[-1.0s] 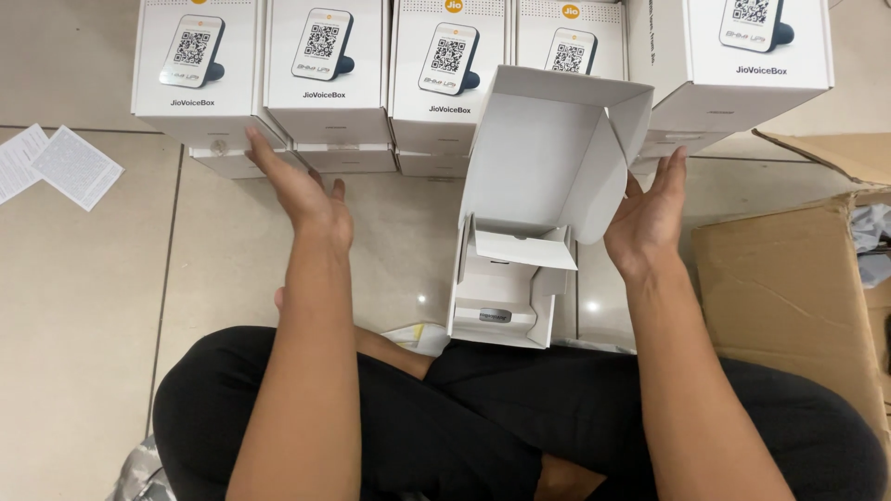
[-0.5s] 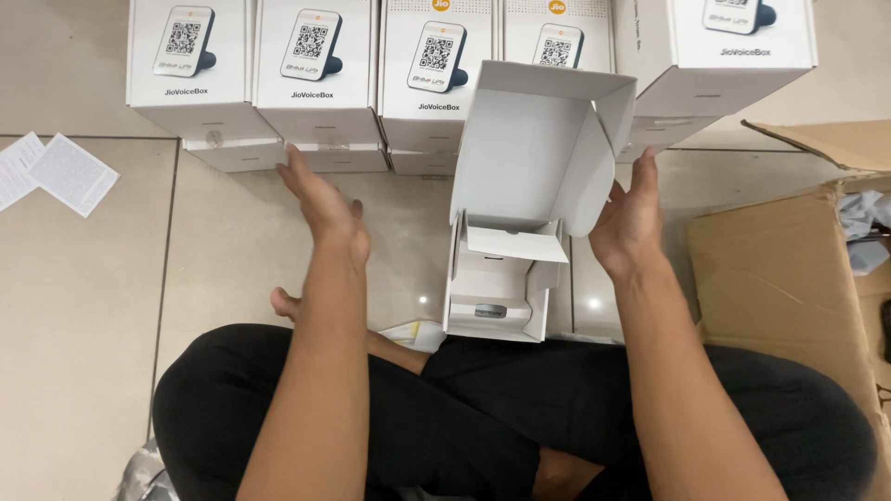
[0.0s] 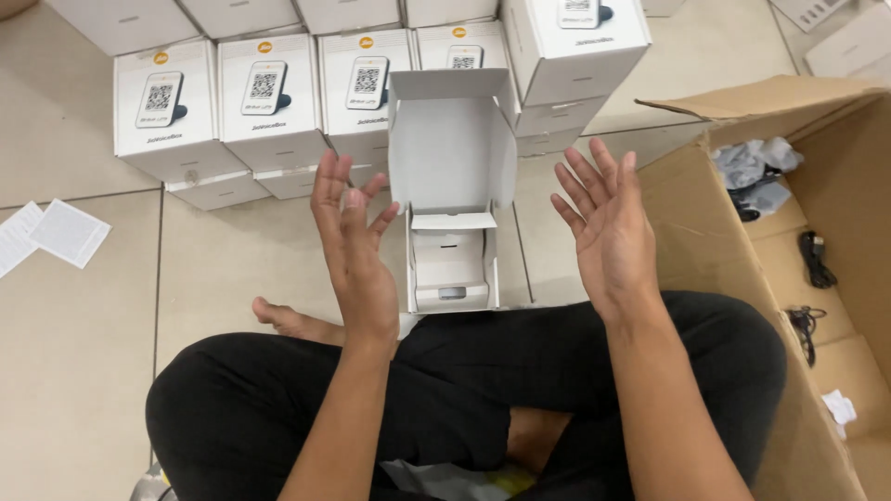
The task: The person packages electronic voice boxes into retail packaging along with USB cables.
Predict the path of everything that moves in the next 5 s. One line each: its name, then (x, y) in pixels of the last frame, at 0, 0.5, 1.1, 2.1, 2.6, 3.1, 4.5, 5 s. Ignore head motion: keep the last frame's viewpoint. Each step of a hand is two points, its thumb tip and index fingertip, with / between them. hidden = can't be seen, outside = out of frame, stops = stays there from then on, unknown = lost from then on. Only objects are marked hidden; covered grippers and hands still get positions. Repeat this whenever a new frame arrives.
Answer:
coiled black USB cable: (816, 259) (816, 259) (816, 259) (779, 255) (729, 216) (787, 218) (439, 276) (438, 280)
power adapter in translucent plastic wrap: hidden hidden hidden (823, 202) (821, 212) outside (453, 259) (442, 266)
left hand: (349, 199)/(329, 158) (777, 276)/(769, 210) outside (890, 259)/(875, 241) (886, 212)/(865, 190) outside (491, 313)/(461, 288) (477, 315)/(463, 283)
right hand: (635, 159)/(595, 144) outside outside (874, 221)/(842, 234) (813, 232)/(835, 205) outside (459, 270)/(471, 244) (456, 276)/(456, 253)

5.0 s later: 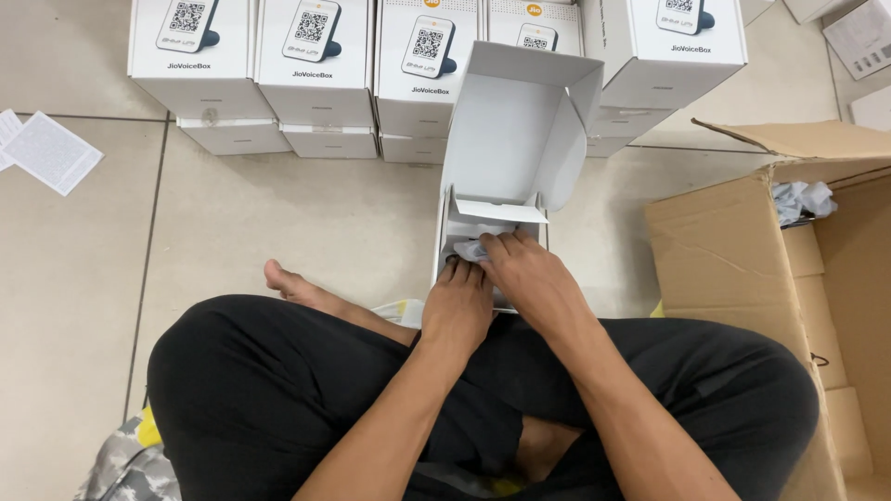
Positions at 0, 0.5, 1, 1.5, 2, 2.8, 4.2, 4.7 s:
left hand: (490, 307)/(481, 271) (481, 302)/(478, 295) (474, 298)/(472, 290) (472, 298)/(469, 291) (473, 299)/(472, 295) (476, 301)/(476, 293) (464, 321)/(469, 318) (462, 320)/(465, 321)
right hand: (485, 264)/(489, 239) (499, 268)/(488, 251) (499, 261)/(493, 245) (498, 259)/(492, 246) (502, 257)/(494, 241) (499, 278)/(503, 249) (492, 267)/(490, 253) (494, 264)/(490, 253)

